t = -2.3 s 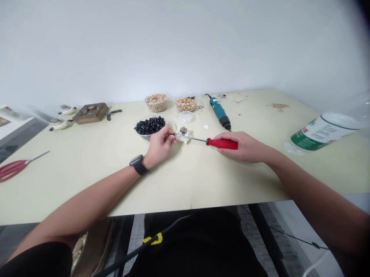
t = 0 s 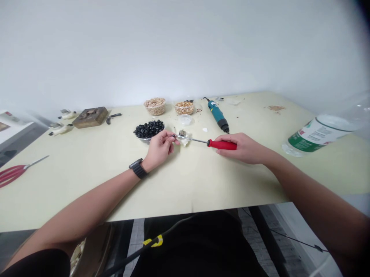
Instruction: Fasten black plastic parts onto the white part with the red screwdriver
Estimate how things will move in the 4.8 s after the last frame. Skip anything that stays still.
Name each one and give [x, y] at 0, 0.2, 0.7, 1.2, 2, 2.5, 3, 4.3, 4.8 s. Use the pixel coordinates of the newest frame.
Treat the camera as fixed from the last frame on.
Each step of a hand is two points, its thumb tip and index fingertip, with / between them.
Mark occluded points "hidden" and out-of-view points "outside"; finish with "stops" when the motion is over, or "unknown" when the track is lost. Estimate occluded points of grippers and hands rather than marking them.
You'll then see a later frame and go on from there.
right hand: [217, 153]/[214, 148] [217, 153]/[214, 149] [218, 154]/[215, 149] [218, 153]/[215, 148] [218, 158]/[219, 148] [217, 156]/[218, 147] [217, 150]/[217, 147] [218, 153]/[221, 145] [219, 152]/[221, 143]

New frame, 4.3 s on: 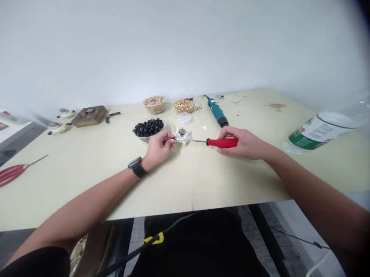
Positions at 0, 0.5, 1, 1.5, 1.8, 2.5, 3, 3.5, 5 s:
right hand: [218, 151]/[220, 143] [218, 151]/[221, 141] [217, 142]/[219, 143] [217, 143]/[217, 143] [217, 148]/[218, 141] [217, 144]/[217, 142] stops

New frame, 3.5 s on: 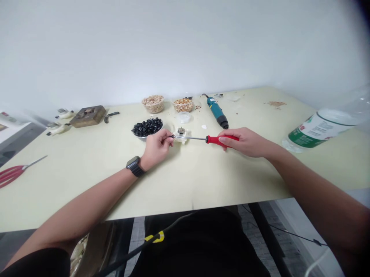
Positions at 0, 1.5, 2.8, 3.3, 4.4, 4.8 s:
small black plastic part: [172, 136] [173, 136] [181, 139] [191, 142] [200, 131] [197, 136]
left hand: [171, 139]/[172, 140] [173, 138]/[173, 140] [187, 140]/[181, 140] [197, 146]/[189, 141] [184, 144]/[185, 131] [186, 148]/[188, 130]
right hand: [217, 141]/[222, 147] [217, 143]/[217, 141] [214, 145]/[214, 140] [191, 147]/[189, 141] [197, 135]/[200, 132] [196, 138]/[196, 135]

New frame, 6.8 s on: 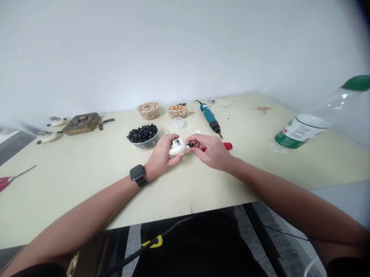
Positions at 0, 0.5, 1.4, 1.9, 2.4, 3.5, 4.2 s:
small black plastic part: [191, 145] [190, 145] [191, 147] [189, 149] [182, 148] [175, 146] [175, 145]
white plastic part with metal fitting: [177, 147] [177, 146] [181, 145] [187, 147] [193, 149] [189, 149] [189, 149]
left hand: [183, 153]/[179, 138] [183, 153]/[179, 137] [184, 154]/[180, 135] [188, 152]/[187, 146] [177, 149]/[182, 147] [176, 148]/[176, 145] [182, 149]/[176, 144]
right hand: [190, 149]/[186, 145] [187, 149]/[186, 145] [193, 146]/[188, 145] [194, 148]/[185, 146] [186, 146]/[181, 145] [184, 154]/[178, 144] [184, 155]/[179, 143]

